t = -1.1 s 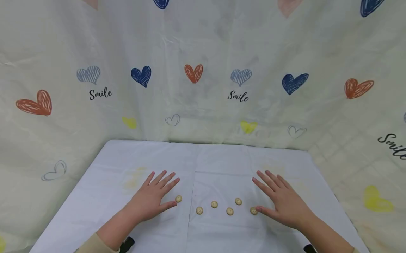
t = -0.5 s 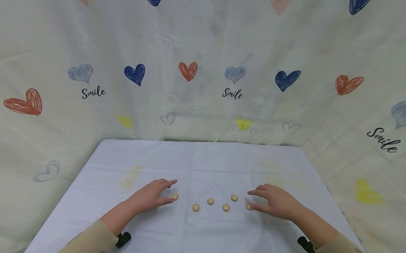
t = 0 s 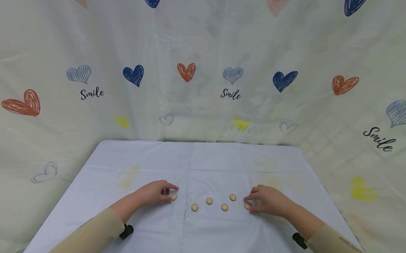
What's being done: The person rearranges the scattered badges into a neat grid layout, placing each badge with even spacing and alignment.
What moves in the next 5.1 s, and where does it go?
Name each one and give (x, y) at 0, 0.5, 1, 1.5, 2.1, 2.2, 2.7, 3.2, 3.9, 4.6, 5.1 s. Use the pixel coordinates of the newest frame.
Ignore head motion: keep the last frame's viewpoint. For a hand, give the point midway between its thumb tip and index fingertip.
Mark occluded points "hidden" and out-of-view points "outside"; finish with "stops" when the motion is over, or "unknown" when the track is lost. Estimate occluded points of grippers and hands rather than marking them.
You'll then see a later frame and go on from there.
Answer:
small round gold badge: (247, 206) (248, 206) (247, 206) (246, 199) (230, 184) (226, 182) (206, 172) (199, 173) stops
right hand: (253, 208) (253, 208) (253, 208) (252, 201) (236, 187) (232, 184) (212, 174) (205, 175) (213, 175) (251, 189) (241, 196)

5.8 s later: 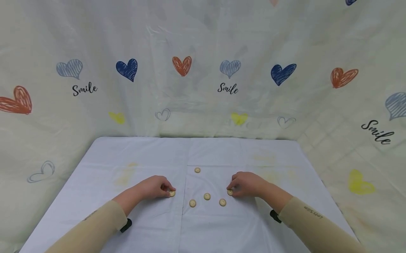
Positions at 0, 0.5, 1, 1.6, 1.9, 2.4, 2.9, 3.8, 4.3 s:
small round gold badge: (230, 192) (229, 189) (227, 181) (217, 173) (213, 171) stops
right hand: (236, 194) (236, 191) (233, 184) (223, 175) (219, 172) (221, 172) (235, 180) (231, 194) (227, 204)

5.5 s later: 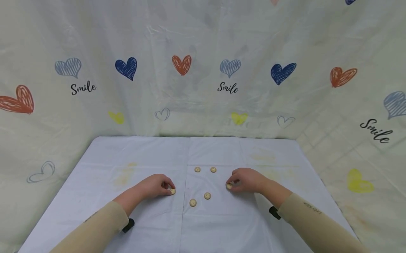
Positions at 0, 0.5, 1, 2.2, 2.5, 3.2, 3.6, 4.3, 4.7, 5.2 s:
small round gold badge: (229, 186) (233, 172) stops
small round gold badge: (207, 196) (207, 196) (207, 196) (207, 196) (207, 196) (207, 196) (210, 190) (232, 181) stops
right hand: (235, 189) (239, 174) (237, 171) (224, 189) (215, 196) (213, 198) (216, 192) (238, 183) stops

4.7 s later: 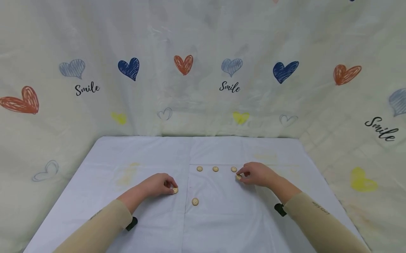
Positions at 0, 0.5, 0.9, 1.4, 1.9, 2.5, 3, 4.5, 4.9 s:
right hand: (245, 180) (241, 180) (241, 179) (240, 179) (222, 186) (203, 200) (199, 203) (201, 205) (206, 197)

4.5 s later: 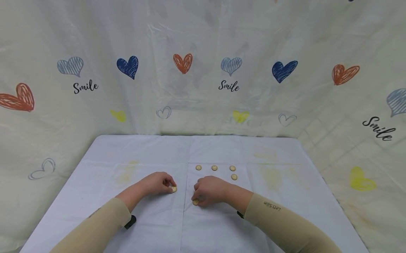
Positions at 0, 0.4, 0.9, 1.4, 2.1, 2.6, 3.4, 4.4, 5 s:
small round gold badge: (195, 202) (199, 194) (214, 181) (218, 175) stops
small round gold badge: hidden (174, 189) (174, 189) (174, 190) (174, 189) (174, 189) (174, 189) (178, 185) (194, 179)
right hand: (200, 204) (204, 196) (220, 183) (224, 177) (221, 177) (236, 175) (241, 179) stops

